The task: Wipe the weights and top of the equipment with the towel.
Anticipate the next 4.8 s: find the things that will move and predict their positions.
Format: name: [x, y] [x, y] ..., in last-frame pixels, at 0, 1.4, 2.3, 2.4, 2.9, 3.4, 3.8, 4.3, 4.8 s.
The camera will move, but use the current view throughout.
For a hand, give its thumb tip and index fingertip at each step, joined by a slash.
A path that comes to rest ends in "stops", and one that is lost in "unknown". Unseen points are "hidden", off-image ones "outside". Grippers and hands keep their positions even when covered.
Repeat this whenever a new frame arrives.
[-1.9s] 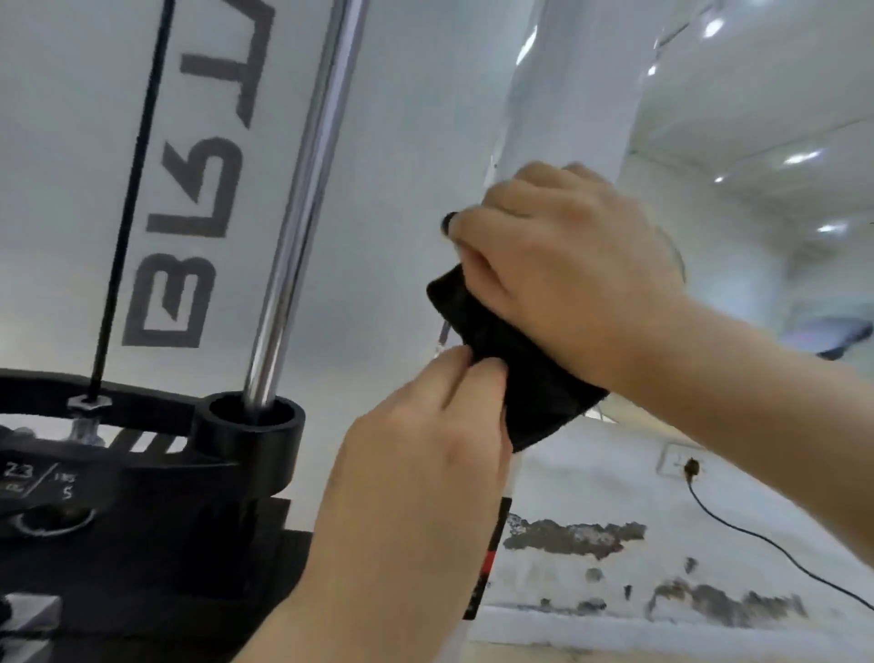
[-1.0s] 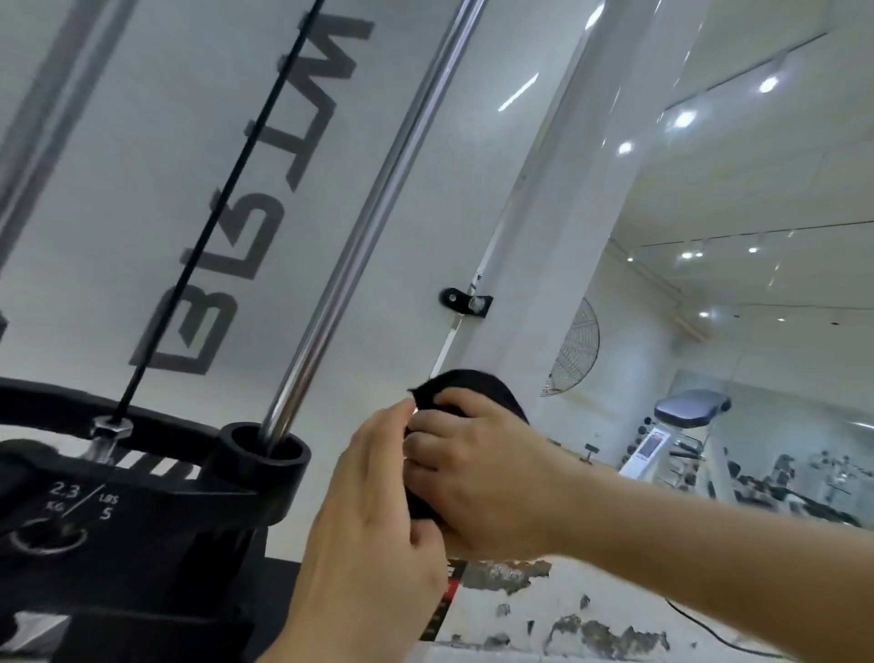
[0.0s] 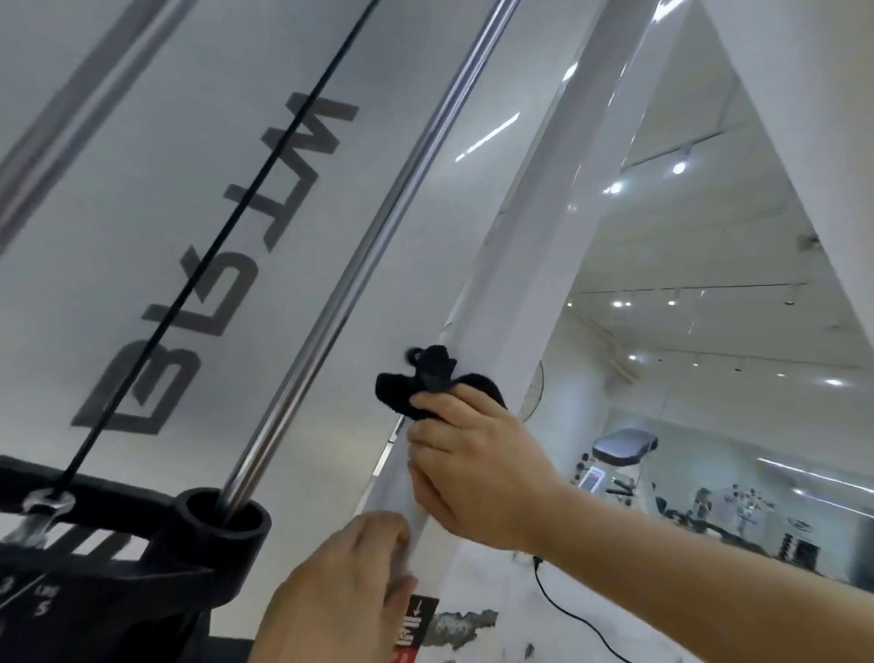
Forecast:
black towel: [437, 387] [457, 273] [539, 348] [554, 327] [508, 373] [494, 286] [519, 280] [562, 205] [635, 64]
left hand: [434, 566]/[422, 523] [291, 485]/[310, 390] [561, 362]/[572, 312] [589, 375]/[597, 332] [516, 363]/[490, 346] [510, 277]/[494, 266] [537, 271]/[507, 262] [576, 200]/[552, 195] [649, 52]/[629, 50]
right hand: [417, 465]/[424, 468] [458, 256]/[479, 278] [503, 395]/[506, 350] [505, 397]/[526, 352] [518, 371]/[536, 359] [520, 366]/[528, 355] [555, 345]/[550, 329] [590, 266]/[556, 264] [669, 112]/[607, 125]

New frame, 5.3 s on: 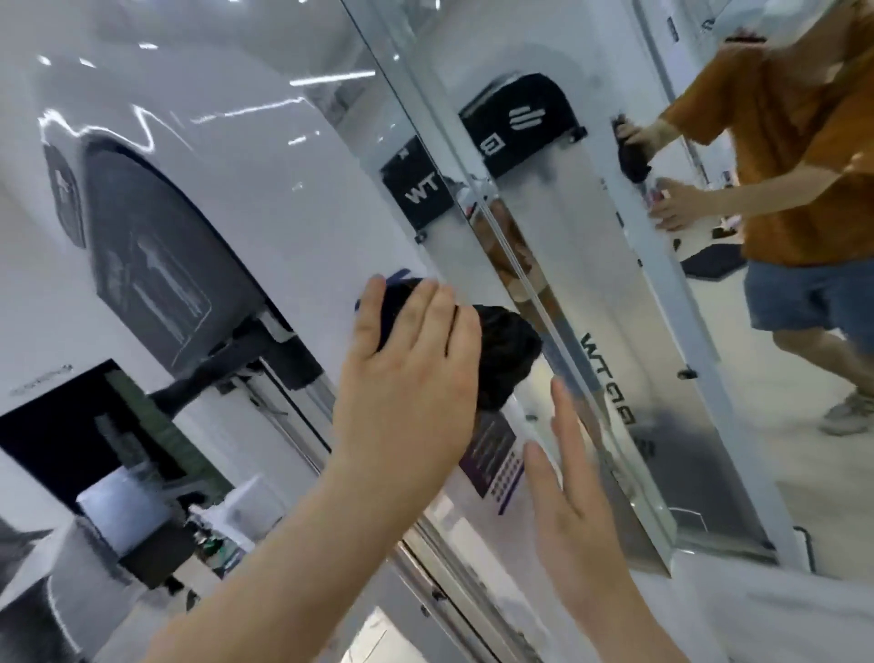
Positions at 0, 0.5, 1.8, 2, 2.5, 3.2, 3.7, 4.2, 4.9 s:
black towel: [471, 342] [422, 240] [249, 82] [127, 16] [79, 36] [67, 100] [87, 98] [50, 164] [125, 266]
left hand: [457, 371]/[447, 327] [421, 283]/[413, 222] [301, 69]/[313, 53] outside/[106, 12] [62, 23]/[53, 76] [8, 47]/[66, 106] [21, 41]/[80, 47] [130, 228]/[38, 128] [176, 323]/[100, 271]
right hand: [525, 436]/[550, 373] [456, 337]/[442, 308] [356, 123]/[305, 76] [291, 82]/[285, 33] [63, 52]/[4, 11] outside [10, 60]/[21, 43] [57, 202]/[74, 133] [134, 284]/[132, 226]

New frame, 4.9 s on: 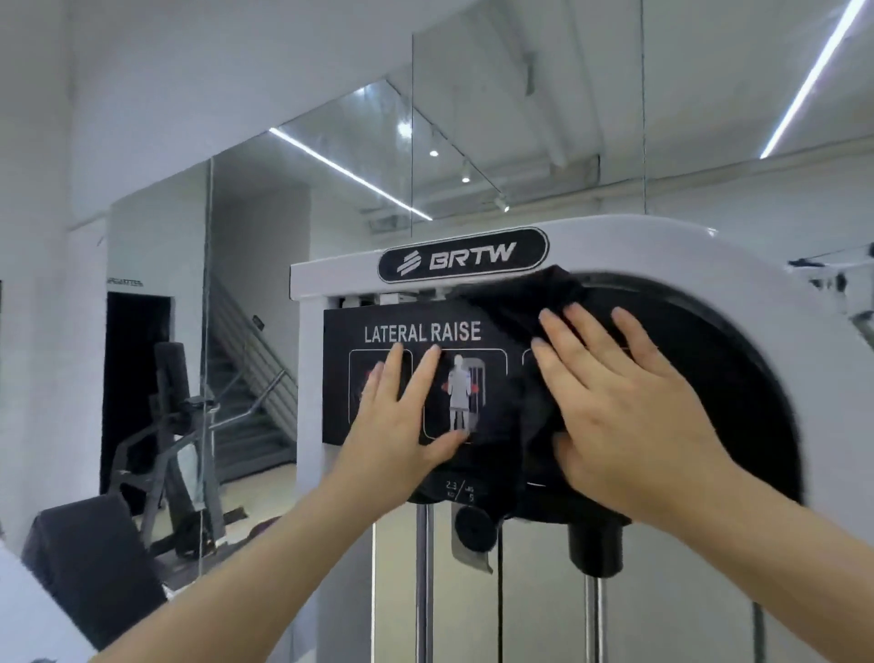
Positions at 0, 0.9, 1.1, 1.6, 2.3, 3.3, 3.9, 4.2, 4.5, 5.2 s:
black towel: [526, 376] [539, 410] [543, 377] [623, 347] [664, 376] [668, 533] [543, 531] [584, 626] [575, 614] [431, 515]
left hand: [461, 429]/[427, 338] [465, 468]/[450, 376] [493, 463]/[479, 383] [554, 486]/[536, 380] [512, 504]/[554, 414] [550, 506]/[571, 456] [491, 546]/[488, 495] [480, 547]/[491, 493] [483, 547]/[497, 498] [391, 514]/[411, 502]
right hand: [560, 411]/[548, 344] [560, 436]/[551, 381] [547, 389]/[560, 322] [621, 399]/[641, 315] [660, 406]/[681, 316] [716, 539]/[674, 470] [590, 556]/[556, 505] [623, 647]/[592, 599] [604, 650]/[586, 590] [448, 515]/[456, 475]

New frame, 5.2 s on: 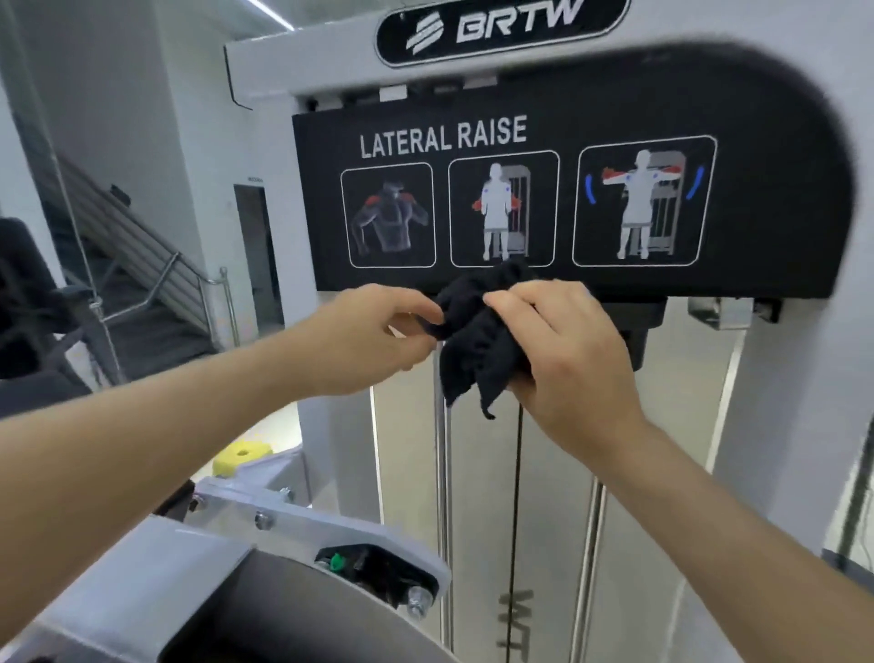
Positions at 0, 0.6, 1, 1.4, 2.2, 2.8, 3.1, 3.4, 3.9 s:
black towel: [481, 335] [535, 333] [772, 176] [869, 33] [848, 195] outside [789, 86] [815, 92] [616, 108]
left hand: [439, 338]/[458, 324] [518, 294]/[541, 285] [743, 193]/[744, 157] outside/[823, 25] outside/[796, 118] outside/[862, 94] [867, 14]/[821, 18] outside/[852, 9] [810, 79]/[747, 77]
right hand: [501, 332]/[505, 292] [572, 323]/[535, 284] [768, 209]/[783, 125] outside/[853, 31] outside/[860, 78] outside outside [835, 23]/outside [609, 112]/[626, 129]

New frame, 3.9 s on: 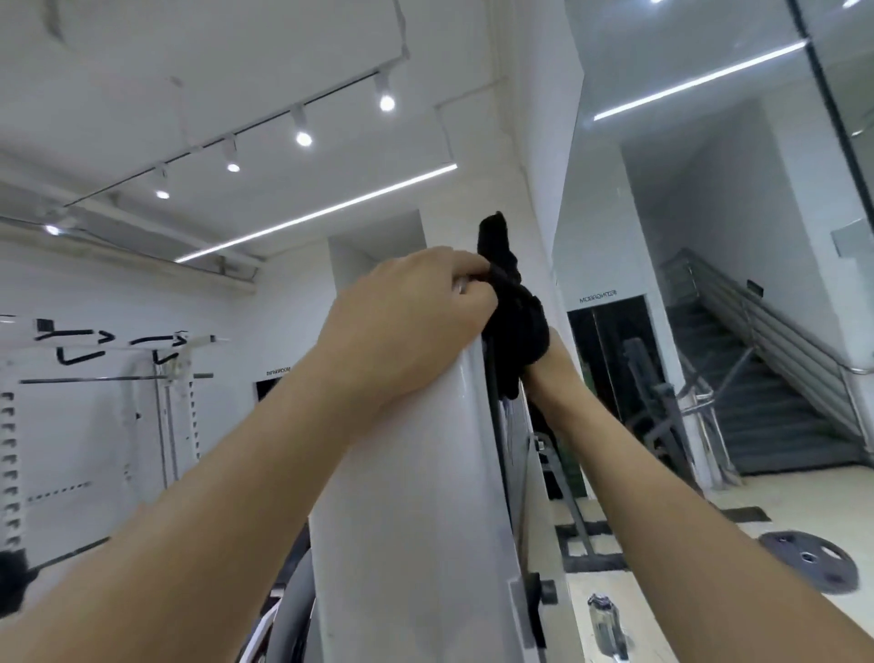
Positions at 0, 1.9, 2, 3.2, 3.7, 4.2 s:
black towel: [512, 317] hidden outside hidden outside outside

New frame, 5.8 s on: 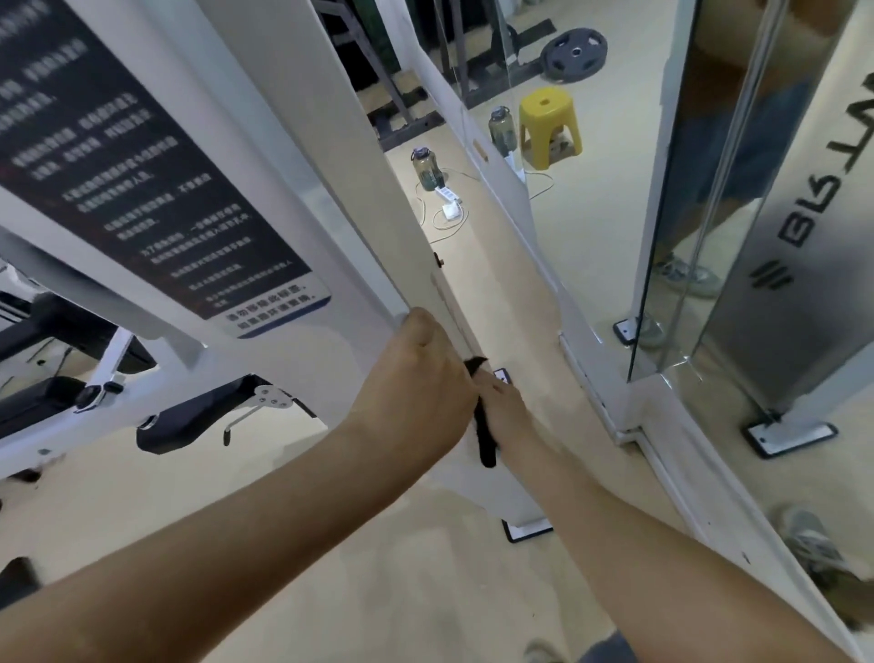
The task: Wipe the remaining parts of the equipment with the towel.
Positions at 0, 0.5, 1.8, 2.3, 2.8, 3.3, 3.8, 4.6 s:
black towel: [482, 414] [502, 425] hidden [525, 450] [533, 477] [535, 486] [540, 518] [552, 509]
left hand: [417, 383]/[393, 388] [494, 450]/[473, 427] unknown
right hand: [466, 365]/[458, 396] [487, 394]/[479, 407] unknown

